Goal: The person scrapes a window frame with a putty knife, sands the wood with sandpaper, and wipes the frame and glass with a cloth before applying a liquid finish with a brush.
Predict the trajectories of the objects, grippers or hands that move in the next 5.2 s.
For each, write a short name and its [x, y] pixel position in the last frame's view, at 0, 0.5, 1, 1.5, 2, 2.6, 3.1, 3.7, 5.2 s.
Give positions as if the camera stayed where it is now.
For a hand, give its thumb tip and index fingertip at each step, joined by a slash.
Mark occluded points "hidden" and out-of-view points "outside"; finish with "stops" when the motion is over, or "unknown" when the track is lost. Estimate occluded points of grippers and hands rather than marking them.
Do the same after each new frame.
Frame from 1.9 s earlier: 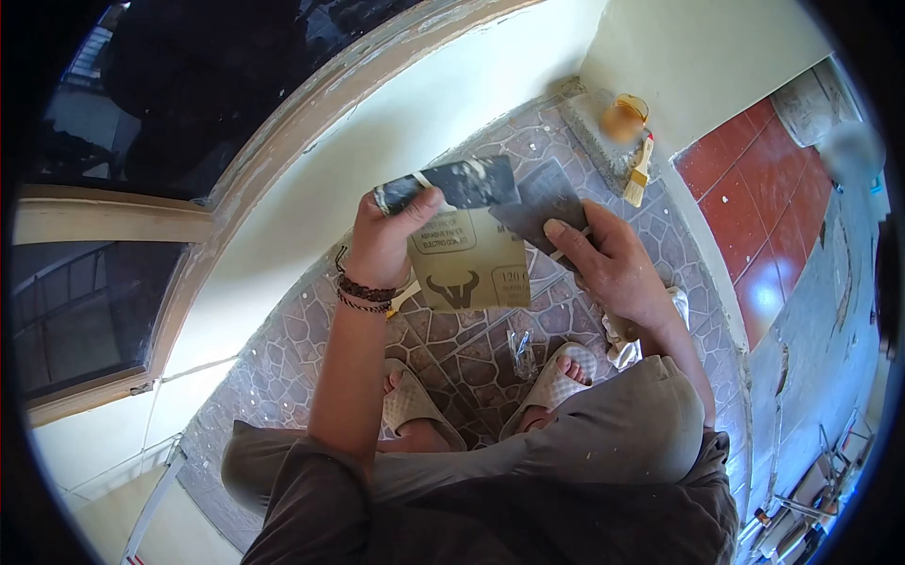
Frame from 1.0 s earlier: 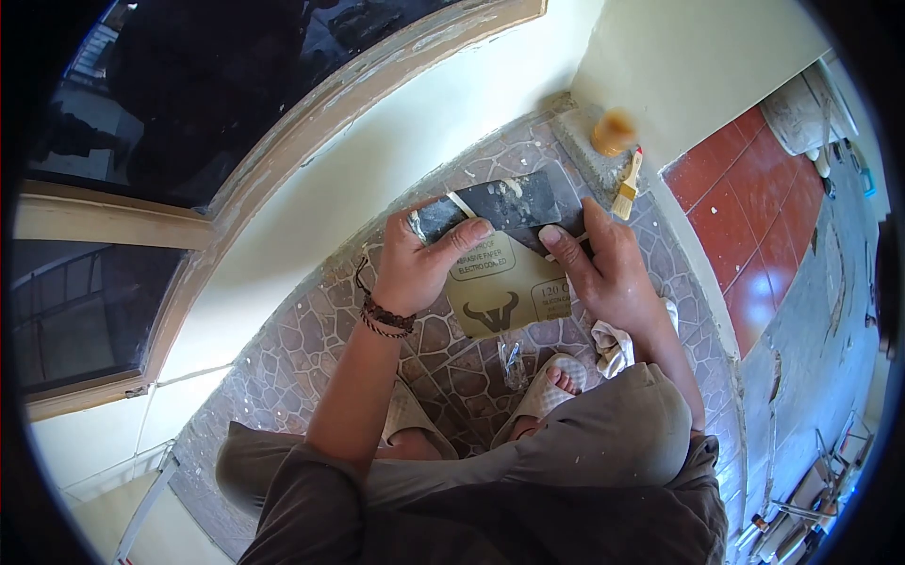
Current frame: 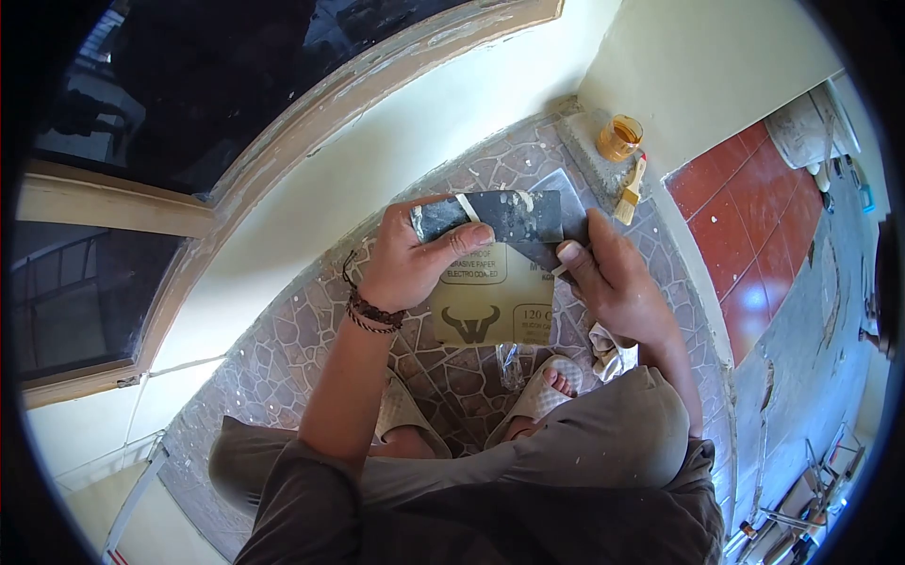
folded dark sandpaper piece: [492, 216] [495, 213] [496, 222] [495, 236] [500, 250] [509, 262] [481, 228] [483, 216] [498, 234]
printed sandpaper sheet: [493, 285] [498, 285] [488, 293] [479, 307] [472, 318] [477, 334] [467, 287] [477, 281] [465, 293]
putty knife: [564, 230] [565, 232] [559, 238] [556, 230] [546, 231] [544, 218] [604, 239] [566, 248] [537, 224]
left hand: [488, 242]/[480, 225] [497, 231]/[487, 228] [495, 245]/[487, 237] [497, 253]/[490, 244] [498, 263]/[489, 256] [506, 274]/[495, 268] [468, 228]/[461, 225] [452, 199]/[455, 205] [480, 237]/[482, 233]
right hand: [567, 237]/[587, 243] [576, 219]/[584, 239] [573, 214]/[580, 241] [571, 214]/[577, 242] [561, 222]/[571, 246] [569, 203]/[572, 225] [627, 217]/[616, 236] [589, 230]/[589, 248] [545, 226]/[536, 223]

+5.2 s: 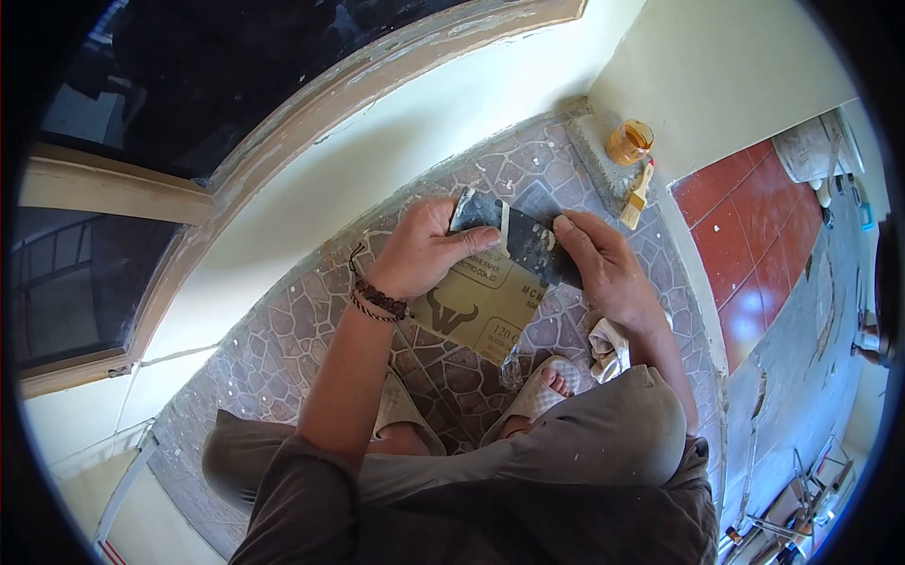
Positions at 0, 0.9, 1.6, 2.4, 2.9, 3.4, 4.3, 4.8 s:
folded dark sandpaper piece: [512, 234] [527, 251] [536, 262] [543, 285] [512, 261] [548, 244] [535, 1] [500, 4]
printed sandpaper sheet: [478, 294] [487, 319] [491, 322] [525, 313] [517, 284] [581, 234] stops
putty knife: [552, 226] [556, 212] [534, 231] [585, 193] [624, 304] [626, 300] stops
left hand: [494, 236]/[495, 232] [507, 253]/[504, 251] [522, 256]/[509, 249] [521, 264]/[520, 256] [493, 253]/[498, 258] [538, 227]/[543, 235] [490, 265]/[453, 208] unknown
right hand: [560, 228]/[550, 225] [575, 209]/[562, 212] [555, 227]/[544, 237] [616, 185]/[602, 192] [631, 303]/[635, 305] [567, 280]/[562, 231] outside [515, 9]/outside

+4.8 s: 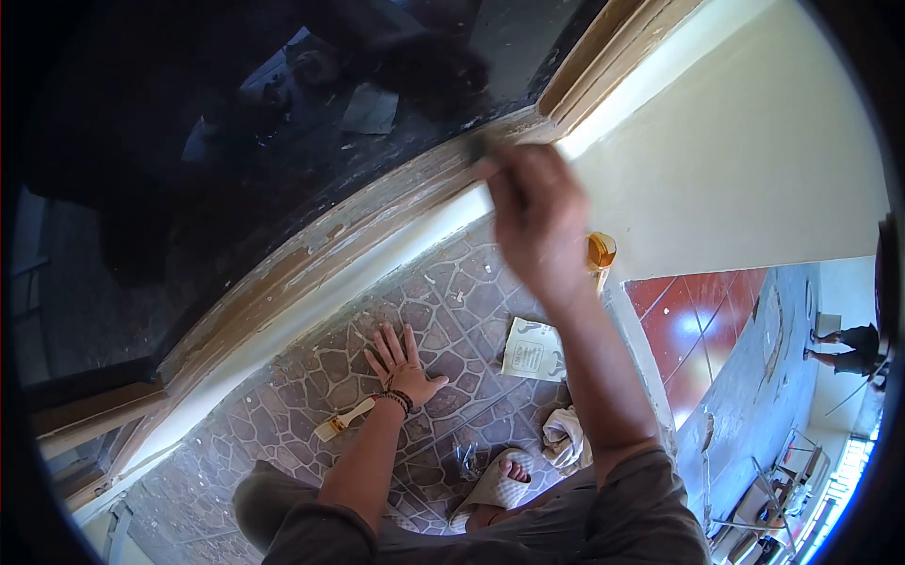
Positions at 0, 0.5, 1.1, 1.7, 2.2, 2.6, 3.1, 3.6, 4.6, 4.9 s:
folded dark sandpaper piece: [481, 148] [524, 133] [404, 199] [524, 135] [511, 134] [392, 194] [395, 207] [463, 181] [484, 171] [514, 215]
right hand: [500, 160]/[510, 139] [518, 150]/[520, 135] [447, 198]/[436, 187] [523, 147]/[521, 141] [520, 146]/[519, 132] [422, 206]/[414, 190] [392, 238]/[390, 226] [427, 202]/[465, 179] [450, 167]/[508, 164] [530, 222]/[530, 207]

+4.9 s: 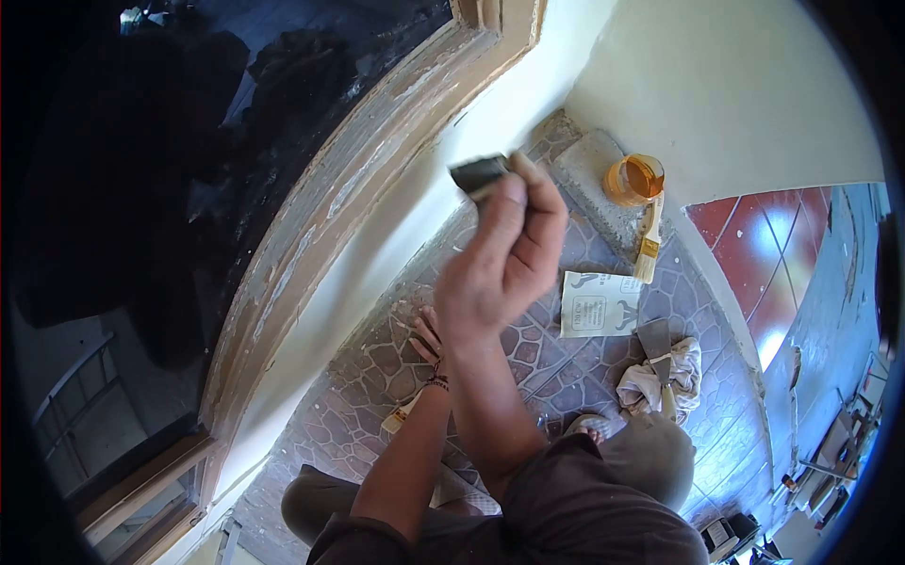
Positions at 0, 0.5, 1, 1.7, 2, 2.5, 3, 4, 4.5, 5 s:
folded dark sandpaper piece: [479, 177] [443, 182] [484, 163] [472, 150] [481, 150] [480, 156] [474, 140] [352, 179] [263, 311] [233, 359]
left hand: [489, 328]/[440, 304] [500, 356]/[443, 302] [492, 356]/[443, 303] unknown
right hand: [503, 180]/[501, 158] [406, 123]/[432, 113] [451, 109]/[474, 96] [441, 103]/[458, 107] [448, 112]/[462, 111] [432, 104]/[460, 80] [475, 137]/[487, 107] [346, 177]/[379, 189] [265, 299]/[293, 304] [234, 351]/[246, 350]

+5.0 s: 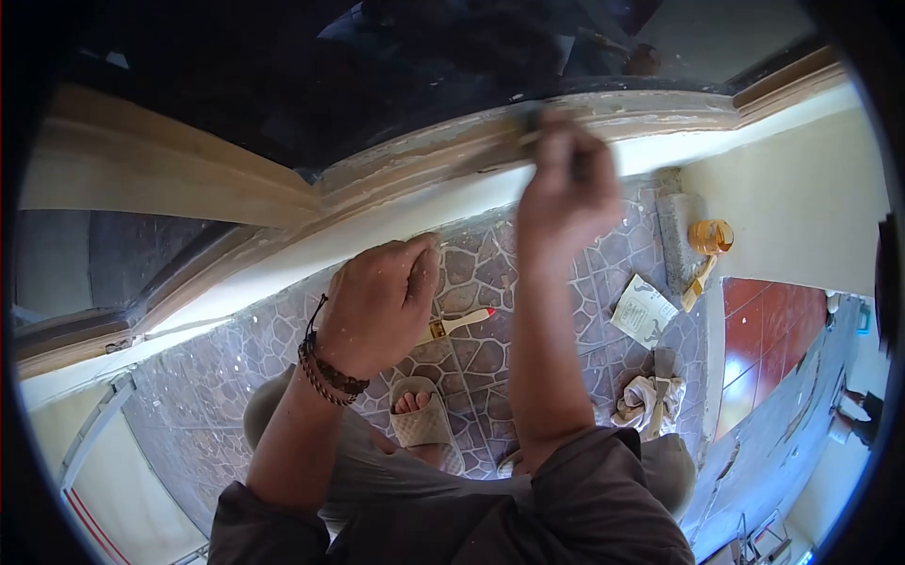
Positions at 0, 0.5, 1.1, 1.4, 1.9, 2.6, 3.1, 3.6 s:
folded dark sandpaper piece: [530, 127] [397, 181] [437, 160] [388, 193] [403, 213] [505, 258] stops
red-tipped wooden paintbrush: [452, 325] [452, 325] [452, 325] [452, 325] [452, 325] [447, 329] [680, 237] [760, 128]
left hand: [432, 262]/[429, 244] [366, 261]/[374, 240] [316, 277]/[310, 277] [346, 286]/[331, 287] [379, 303]/[334, 333] [212, 403]/[236, 339] [494, 300]/[455, 247] [556, 316]/[521, 254]
right hand: [542, 123]/[545, 133] [414, 157]/[421, 145] [402, 171]/[408, 169] [412, 179]/[419, 193] [451, 204]/[452, 208] [449, 336]/[447, 325] [667, 269]/[637, 223] [737, 113]/[741, 106]

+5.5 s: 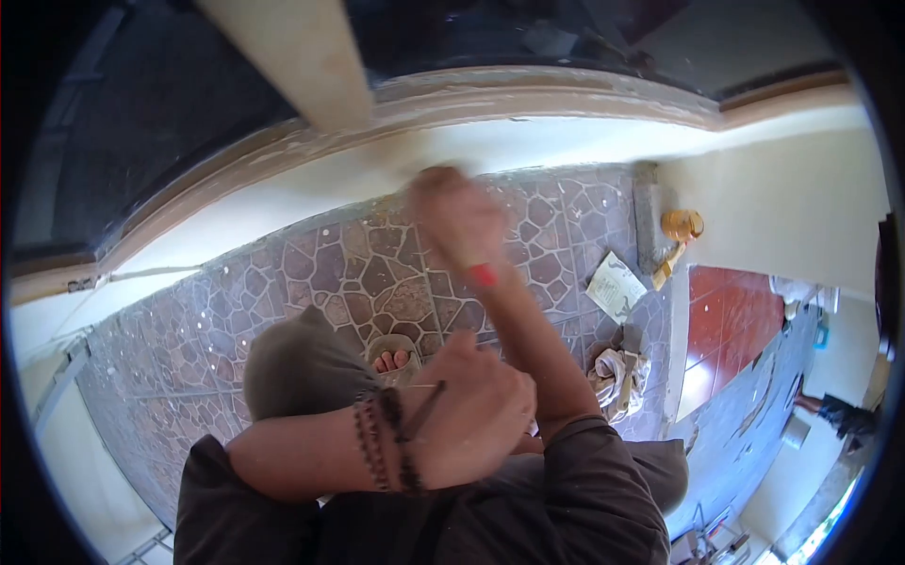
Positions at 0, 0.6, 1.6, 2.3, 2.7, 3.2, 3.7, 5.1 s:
red-tipped wooden paintbrush: hidden [718, 174] [735, 173] [727, 133] hidden hidden [647, 336] [591, 315]
left hand: [496, 421]/[488, 407] [586, 279]/[556, 290] [567, 237]/[567, 220] [629, 195]/[643, 180] unknown
right hand: [540, 172]/[539, 157] [705, 153]/[706, 151] [715, 151]/[712, 152] [744, 136]/[743, 124] unknown

